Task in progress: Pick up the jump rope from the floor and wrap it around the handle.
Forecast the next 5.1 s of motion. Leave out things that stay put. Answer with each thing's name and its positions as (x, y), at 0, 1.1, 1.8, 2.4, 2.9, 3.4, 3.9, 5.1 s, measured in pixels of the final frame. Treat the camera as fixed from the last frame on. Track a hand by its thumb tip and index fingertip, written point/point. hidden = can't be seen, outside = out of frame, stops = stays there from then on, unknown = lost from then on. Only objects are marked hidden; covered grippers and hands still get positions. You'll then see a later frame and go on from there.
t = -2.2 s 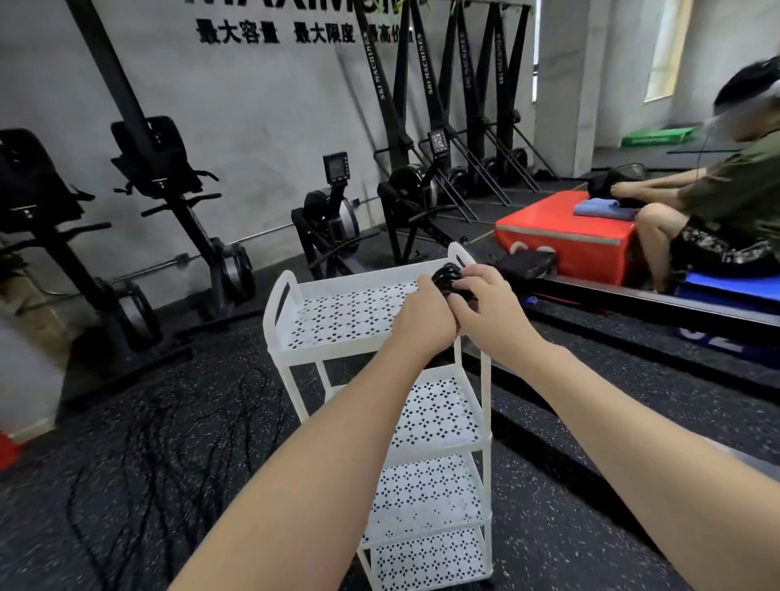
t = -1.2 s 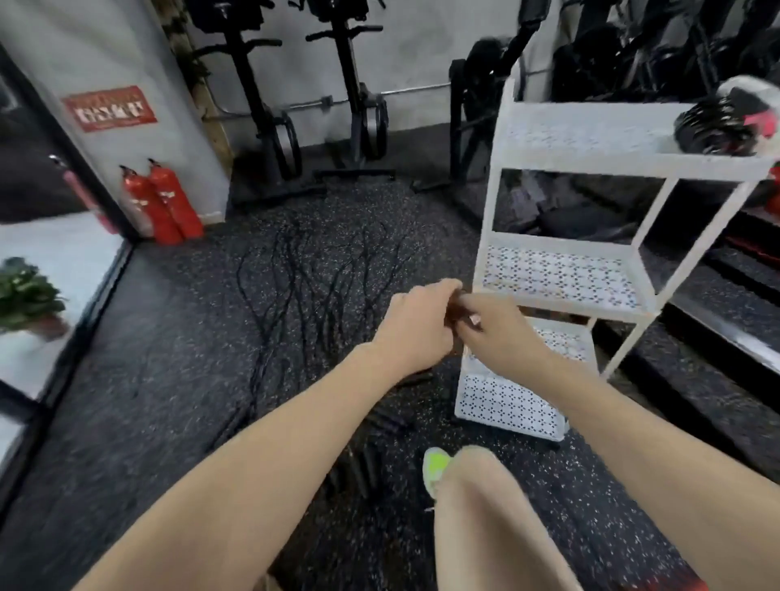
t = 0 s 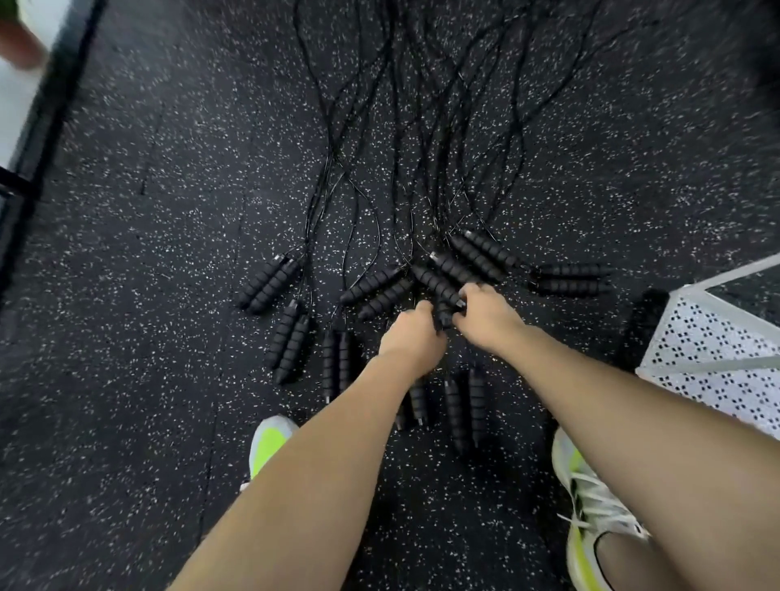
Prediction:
black jump rope with foam handles: (439, 290) (465, 209) (534, 459) (568, 318) (536, 380) (418, 284) (148, 207) (530, 293)
left hand: (440, 331)/(430, 321) (476, 199)/(488, 248) (602, 492)/(639, 366) (608, 398)/(646, 274) (448, 434)/(501, 315) (472, 351)/(449, 280) (270, 128)/(225, 91) (724, 302)/(719, 183)
right hand: (453, 315)/(462, 298) (449, 245)/(472, 217) (567, 401)/(535, 398) (601, 288)/(577, 224) (590, 327)/(514, 237) (545, 269)/(518, 188) (402, 431)/(361, 280) (655, 247)/(648, 375)

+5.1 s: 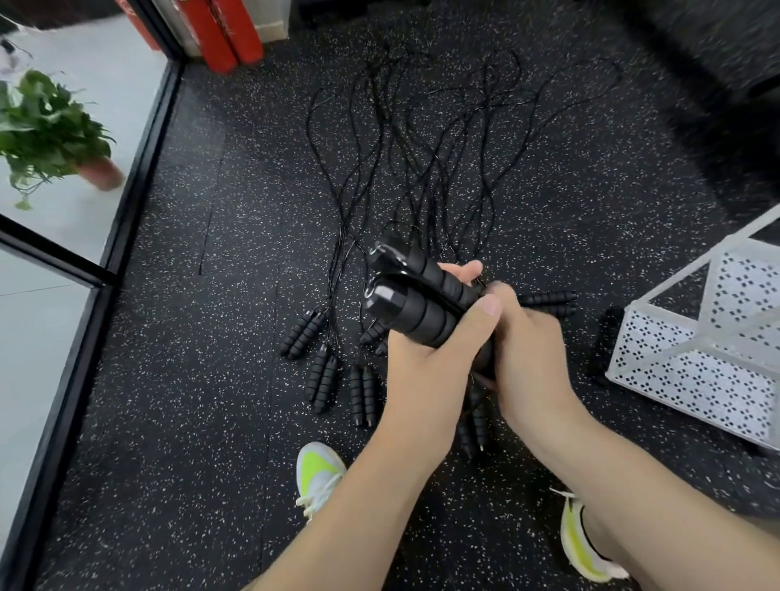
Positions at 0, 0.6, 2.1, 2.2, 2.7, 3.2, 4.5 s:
black jump rope with foam handles: (433, 311) (469, 359) (446, 335) (442, 319) (425, 323) (490, 394) (420, 326)
left hand: (494, 307)/(478, 271) (472, 387)/(463, 310) (439, 379)/(423, 346) (437, 364)/(421, 336) (392, 345)/(389, 317) (449, 395)/(476, 357) (387, 347)/(391, 314)
right hand: (486, 289)/(491, 340) (474, 295)/(514, 349) (493, 284)/(482, 304) (472, 284)/(470, 316) (450, 355)/(451, 355) (500, 367)/(500, 350) (446, 382)/(439, 370)

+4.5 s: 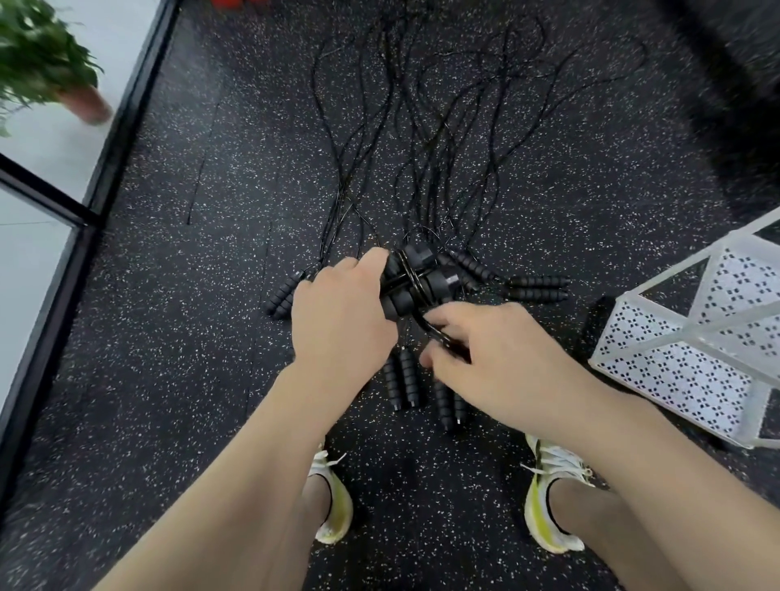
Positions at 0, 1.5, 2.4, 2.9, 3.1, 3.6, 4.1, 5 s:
black jump rope with foam handles: (408, 286) (451, 297) (448, 282) (420, 279) (425, 291) (472, 347) (483, 337) (441, 259)
left hand: (373, 306)/(380, 272) (428, 338)/(445, 297) (444, 327)/(430, 279) (391, 318)/(397, 278) (386, 323)/(409, 285) (413, 356)/(459, 299) (426, 349)/(478, 288) (413, 304)/(426, 248)
right hand: (429, 344)/(423, 333) (485, 300)/(472, 304) (459, 270)/(453, 305) (456, 327)/(432, 295) (464, 306)/(459, 290) (484, 308)/(491, 306) (491, 284)/(491, 295) (448, 297)/(463, 334)

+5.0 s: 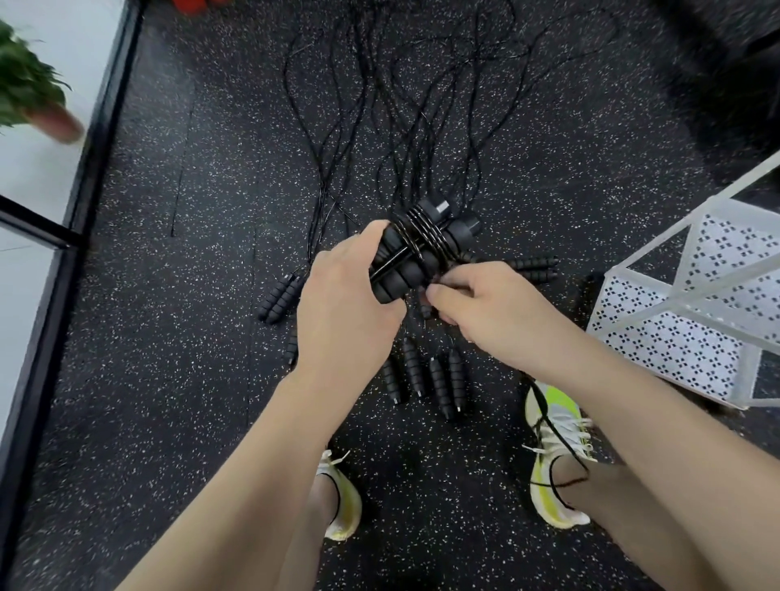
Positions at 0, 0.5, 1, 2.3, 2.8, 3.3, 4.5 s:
black jump rope with foam handles: (417, 250) (405, 261) (459, 330) (411, 233) (413, 267) (459, 337) (440, 237)
left hand: (394, 297)/(402, 240) (378, 297)/(378, 220) (412, 349)/(444, 300) (409, 282)/(381, 228) (399, 307)/(396, 265) (408, 356)/(444, 296) (408, 294)/(397, 206)
right hand: (428, 287)/(445, 322) (429, 298)/(428, 322) (445, 307)/(455, 292) (427, 291)/(422, 316) (438, 304)/(432, 290) (455, 301)/(454, 289) (412, 268)/(420, 297)

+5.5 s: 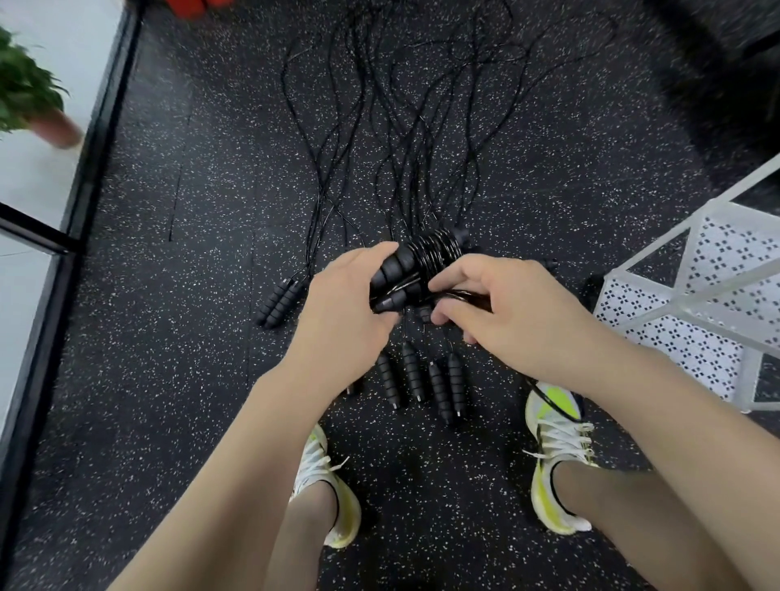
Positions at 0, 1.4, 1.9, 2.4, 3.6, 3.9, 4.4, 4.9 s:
black jump rope with foam handles: (417, 271) (435, 230) (438, 244) (437, 235) (431, 232) (434, 248) (431, 243) (419, 250)
left hand: (392, 317)/(393, 243) (429, 303)/(401, 229) (447, 295)/(410, 231) (421, 290)/(412, 237) (432, 288)/(422, 235) (430, 300)/(419, 242) (429, 289)/(427, 242) (416, 291)/(417, 253)
right hand: (436, 306)/(426, 290) (438, 291)/(425, 299) (429, 259)/(440, 303) (428, 280)/(433, 309) (438, 270)/(434, 249) (430, 294)/(440, 279) (443, 280)/(435, 263) (432, 294)/(418, 260)

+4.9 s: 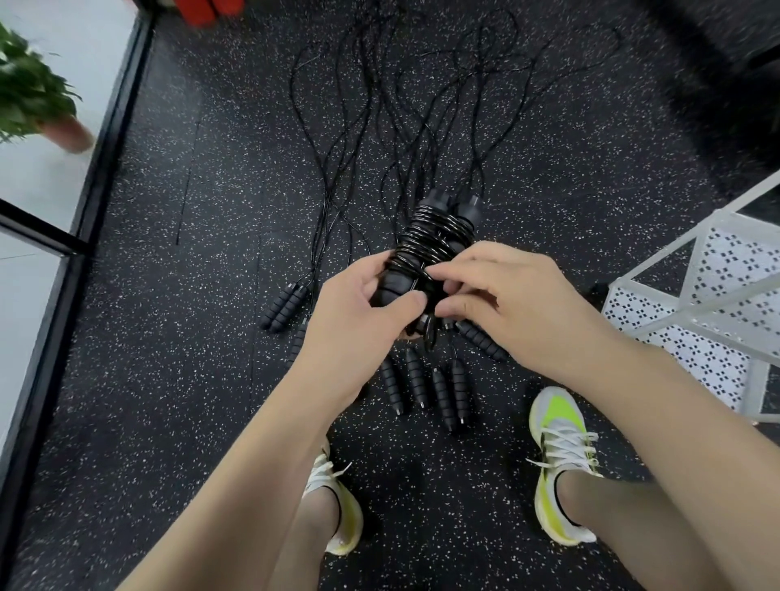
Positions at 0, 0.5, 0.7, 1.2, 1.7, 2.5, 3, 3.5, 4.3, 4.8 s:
black jump rope with foam handles: (427, 258) (435, 253) (439, 251) (438, 258) (443, 259) (436, 269) (444, 266) (441, 270) (439, 270) (445, 239)
left hand: (424, 299)/(424, 262) (435, 290)/(434, 261) (446, 289)/(437, 254) (437, 300)/(428, 256) (441, 310)/(428, 266) (436, 288)/(427, 270) (437, 292)/(429, 264) (437, 299)/(428, 267) (426, 292)/(421, 262) (414, 271)/(439, 267)
right hand: (439, 302)/(425, 268) (454, 271)/(445, 255) (456, 267)/(454, 260) (444, 289)/(452, 285) (449, 283)/(458, 278) (458, 305)/(457, 304) (463, 294)/(449, 290) (453, 290)/(445, 290) (448, 296)/(456, 298) (495, 241)/(497, 252)

